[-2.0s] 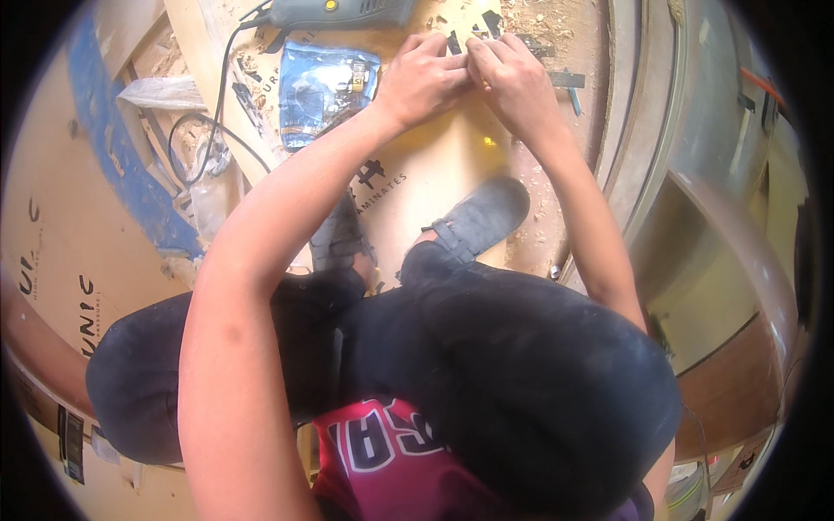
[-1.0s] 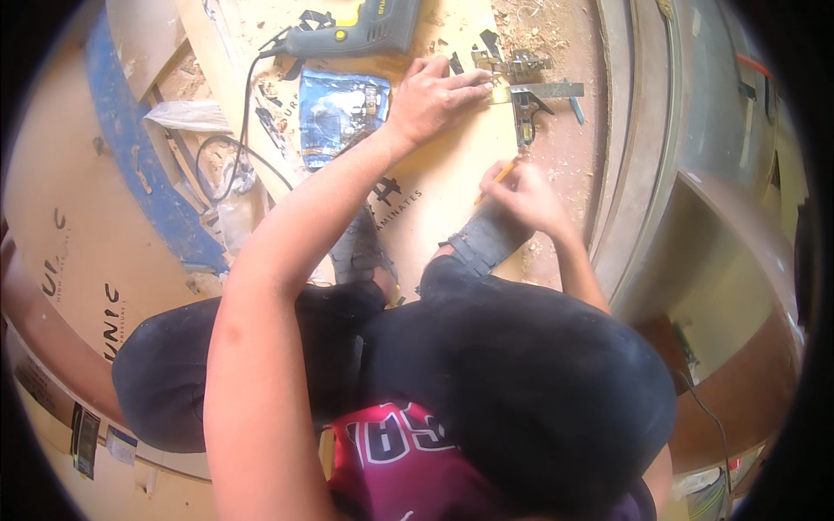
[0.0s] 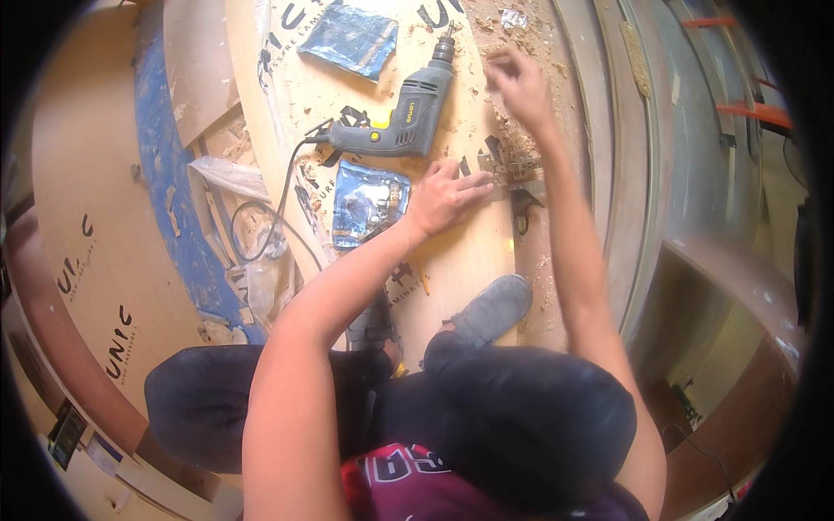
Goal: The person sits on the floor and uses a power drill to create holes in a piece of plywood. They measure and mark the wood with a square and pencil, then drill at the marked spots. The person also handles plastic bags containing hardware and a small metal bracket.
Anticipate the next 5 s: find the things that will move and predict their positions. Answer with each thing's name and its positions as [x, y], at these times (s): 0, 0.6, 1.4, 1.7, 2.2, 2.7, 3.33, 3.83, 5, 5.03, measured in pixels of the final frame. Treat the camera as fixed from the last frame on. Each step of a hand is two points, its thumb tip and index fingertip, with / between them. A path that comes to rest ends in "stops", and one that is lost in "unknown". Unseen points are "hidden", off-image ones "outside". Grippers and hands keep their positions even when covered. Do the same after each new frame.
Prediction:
grey corded power drill: [412, 117] [412, 117] [412, 117] [412, 117] [411, 95] [573, 28] [692, 188] [611, 233] [566, 203] [566, 202]
metal combination square: [519, 190] [512, 190] [518, 190] [499, 193] [518, 187] [504, 188] [512, 192] [516, 189] [510, 192] [510, 192]
right hand: [483, 70]/[480, 65] [459, 20]/[448, 18] [455, 14]/[450, 12] [425, 89]/[466, 86] [388, 118]/[431, 105] [572, 78]/[574, 30] [701, 254]/[668, 208] [614, 285]/[625, 236] [582, 248]/[593, 189] [582, 248]/[592, 189]

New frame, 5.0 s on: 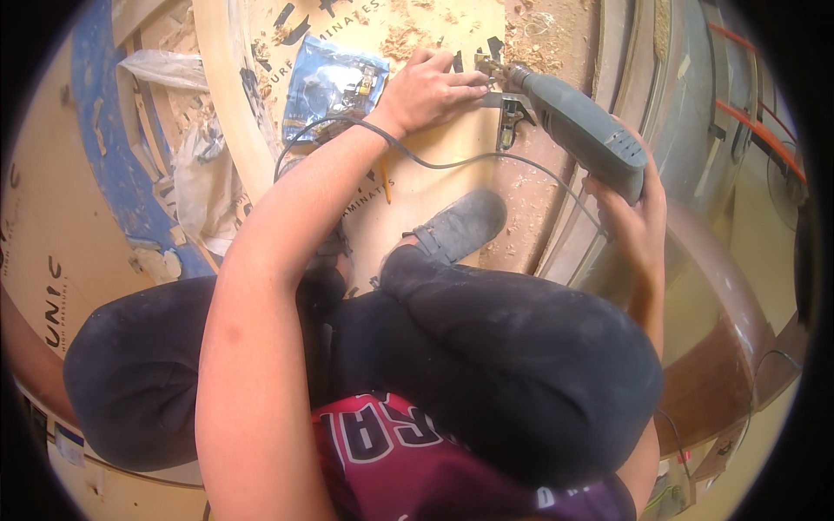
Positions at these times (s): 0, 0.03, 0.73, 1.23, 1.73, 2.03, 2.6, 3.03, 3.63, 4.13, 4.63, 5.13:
grey corded power drill: [582, 128] [582, 127] [579, 121] [580, 115] [574, 104] [567, 95] [566, 86] [565, 88] [563, 86] [554, 80] [555, 73] [573, 75]
right hand: [592, 181]/[612, 123] [592, 180]/[612, 123] [594, 176]/[607, 114] [598, 172]/[608, 107] [594, 152]/[595, 79] [593, 145]/[583, 73] [601, 140]/[587, 74] [601, 142]/[585, 77] [601, 139]/[581, 76] [600, 131]/[569, 65] [598, 120]/[567, 56] [609, 123]/[595, 56]

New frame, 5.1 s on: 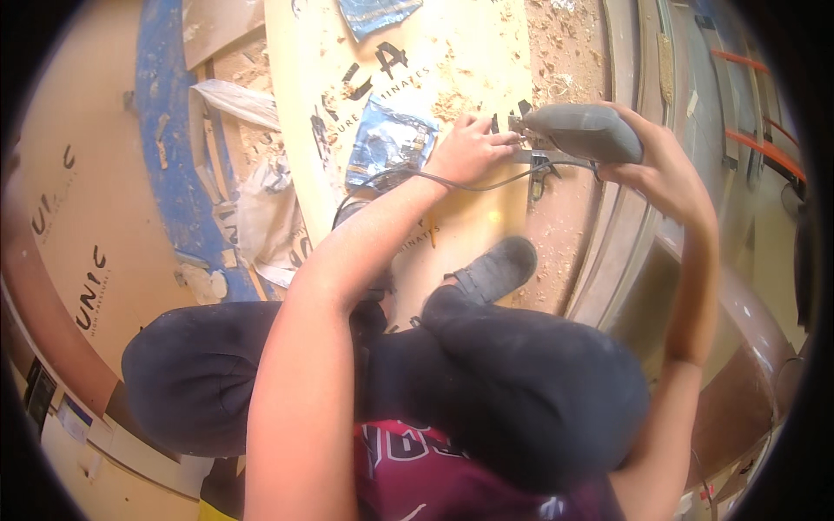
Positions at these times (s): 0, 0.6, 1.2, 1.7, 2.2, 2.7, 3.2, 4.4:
grey corded power drill: [580, 132] [627, 237] [601, 246] [585, 266] [589, 264] [587, 247] [584, 217] [585, 198]
metal combination square: [532, 158] [510, 157] stops
left hand: [502, 154]/[510, 151] [484, 97]/[472, 89] [496, 108]/[495, 110] [516, 153]/[527, 161] [520, 157]/[533, 162] [520, 157]/[530, 150] [515, 150]/[528, 141] [518, 150]/[526, 143]
right hand: [613, 169]/[600, 112] [627, 277]/[615, 253] [598, 285]/[606, 260] [575, 306]/[593, 280] [581, 301]/[596, 282] [575, 287]/[600, 258] [580, 257]/[604, 219] [585, 241]/[608, 191]

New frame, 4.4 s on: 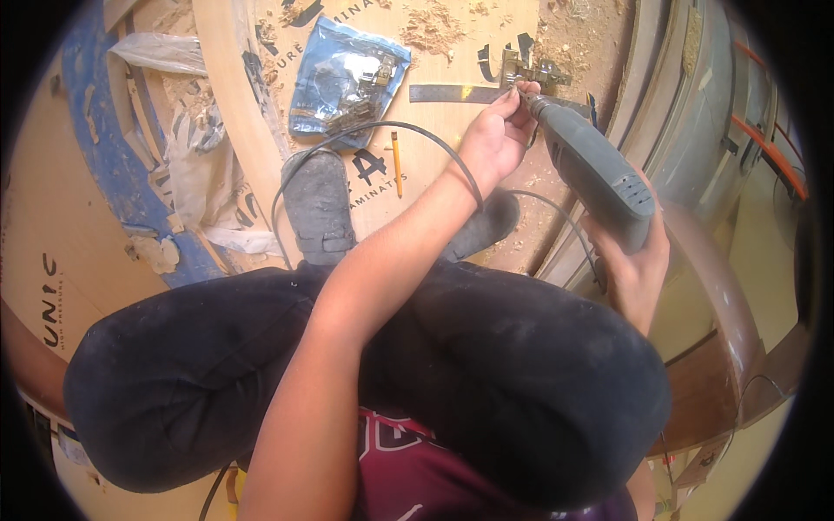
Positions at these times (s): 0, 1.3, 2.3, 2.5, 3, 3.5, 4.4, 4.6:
grey corded power drill: [598, 171] [578, 132] [581, 148] [580, 146] [580, 143] [578, 139] stops
left hand: [511, 90]/[522, 83] [660, 256]/[664, 187] [646, 217]/[642, 168] [646, 215]/[641, 165] [647, 212]/[639, 160] [642, 207]/[635, 154] [646, 198]/[633, 147] [646, 190]/[632, 141]
right hand: [591, 222]/[625, 167] [602, 218]/[622, 167] [593, 218]/[609, 163] [593, 226]/[609, 163] [592, 225]/[611, 159] [590, 211]/[607, 154] [596, 203]/[608, 143] [597, 202]/[603, 137]

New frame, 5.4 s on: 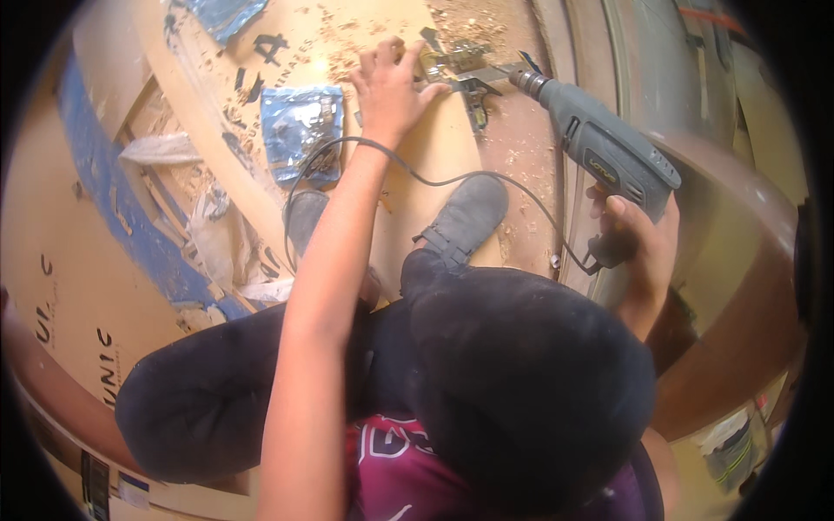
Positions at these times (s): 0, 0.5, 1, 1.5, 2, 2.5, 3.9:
grey corded power drill: [610, 150] [596, 174] [602, 156] [596, 142] [602, 148] [613, 135] hidden
metal combination square: [467, 81] [456, 83] [465, 83] [477, 78] [488, 79] [403, 8] hidden
left hand: [444, 84]/[424, 47] [456, 95]/[445, 50] [453, 85]/[440, 75] [471, 96]/[453, 77] [491, 101]/[473, 73] [411, 51]/[407, 30] unknown
right hand: [613, 197]/[623, 162] [603, 220]/[599, 194] [613, 201]/[595, 183] [608, 184]/[584, 168] [611, 189]/[587, 172] [623, 185]/[600, 165] unknown

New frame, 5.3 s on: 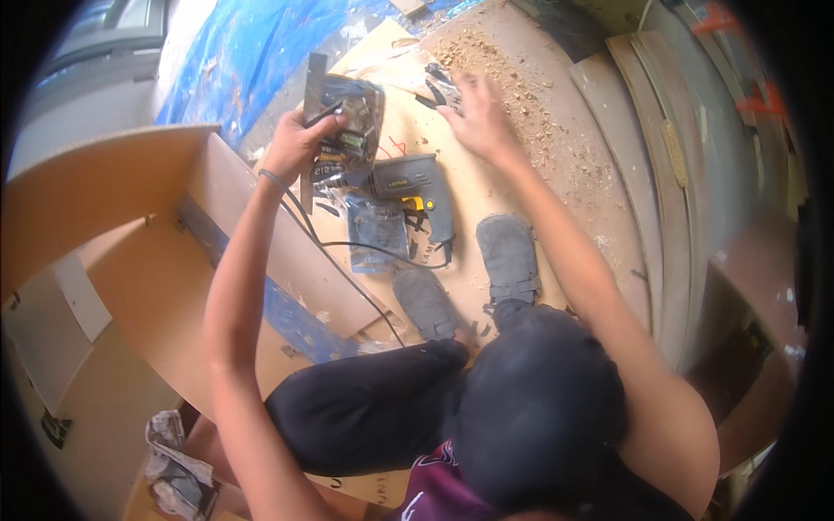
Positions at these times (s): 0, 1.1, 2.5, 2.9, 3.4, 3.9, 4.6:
metal combination square: [311, 128] [327, 107] [317, 142] [318, 144] [314, 146] [318, 146] [311, 156]
blue plastic bag of hardware: [348, 128] [358, 116] [355, 117] [356, 113] [353, 114] [356, 112] [347, 119]
left hand: [343, 118]/[341, 122] [348, 116]/[339, 108] [346, 130]/[336, 122] [347, 130]/[341, 127] [345, 133]/[339, 132] [345, 134]/[340, 133] [338, 135]/[338, 147]
right hand: [447, 98]/[456, 78] [462, 129]/[453, 110] [472, 101]/[468, 92] [466, 111]/[460, 98] [435, 107]/[430, 80] [480, 111]/[456, 94] [473, 108]/[455, 97]

